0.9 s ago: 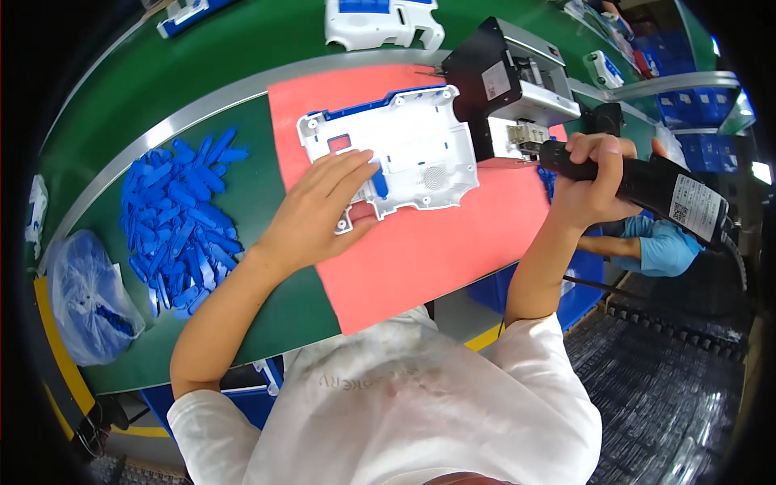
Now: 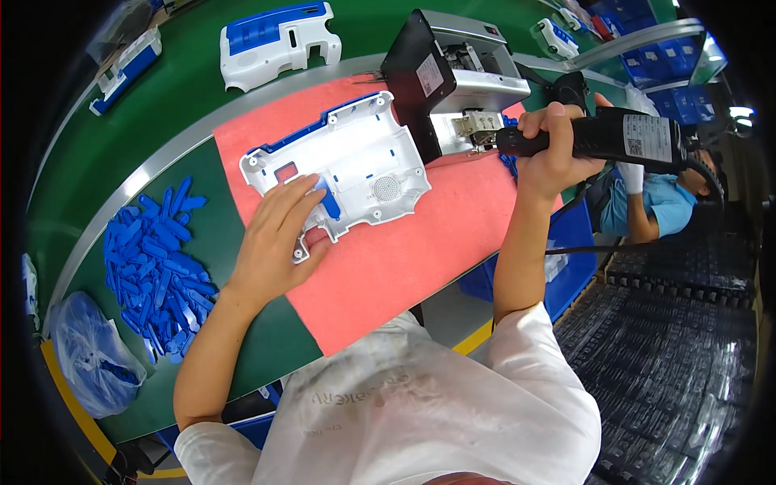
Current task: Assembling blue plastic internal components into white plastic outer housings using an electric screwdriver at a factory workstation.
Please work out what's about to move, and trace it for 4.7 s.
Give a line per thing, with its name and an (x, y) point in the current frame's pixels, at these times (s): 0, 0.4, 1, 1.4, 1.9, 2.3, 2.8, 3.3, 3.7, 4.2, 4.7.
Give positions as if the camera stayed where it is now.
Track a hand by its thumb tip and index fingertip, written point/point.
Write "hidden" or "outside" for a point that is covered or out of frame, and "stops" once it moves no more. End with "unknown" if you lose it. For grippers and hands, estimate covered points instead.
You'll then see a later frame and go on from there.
black electric screwdriver: (594, 137) (588, 127) (500, 131) (430, 114) (423, 137) (420, 126) (590, 119) (514, 163) (453, 161) (452, 180) (447, 179)
white housing with blue edge strip: (339, 170) (340, 170) (344, 163) (341, 159) (345, 158) (332, 159) (337, 163) (346, 161) (355, 156) (359, 153) (359, 150)
left hand: (317, 242)/(322, 192) (317, 242)/(322, 195) (325, 245)/(324, 187) (332, 242)/(322, 197) (330, 242)/(318, 198) (328, 244)/(323, 197) (329, 247)/(326, 207) (336, 247)/(336, 200) (341, 245)/(343, 208) (342, 245)/(345, 213) (343, 245)/(347, 216)
right hand: (554, 104)/(588, 90) (547, 98)/(581, 82) (412, 128)/(472, 54) (326, 140)/(358, 70) (316, 163)/(330, 119) (333, 152)/(361, 98) (553, 92)/(589, 76) (419, 159)/(483, 73) (349, 177)/(391, 97) (350, 195)/(390, 118) (350, 190)/(397, 110)

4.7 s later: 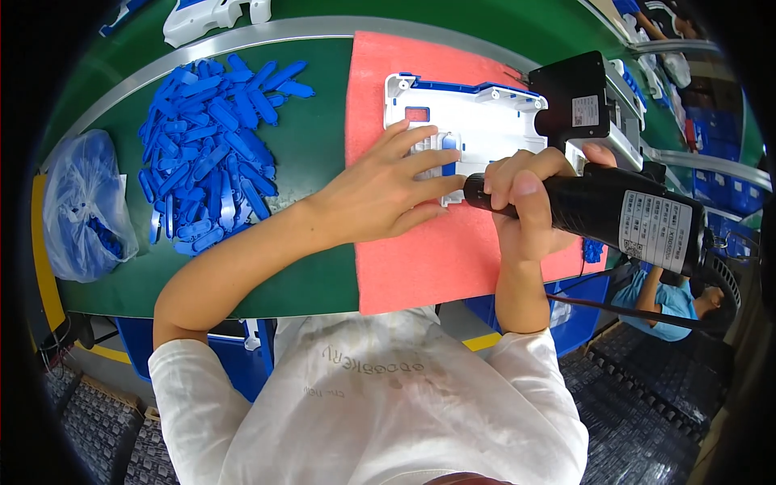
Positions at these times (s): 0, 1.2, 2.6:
black electric screwdriver: (590, 211) (575, 240) (589, 134)
white housing with blue edge strip: (463, 131) (463, 134) outside
white housing with large blue panel: (215, 16) (215, 16) (123, 50)
left hand: (437, 212)/(455, 187) (427, 211)/(447, 175) (152, 28)/(148, 6)
right hand: (520, 172)/(588, 135) (481, 193)/(538, 178) (598, 213)/(608, 206)

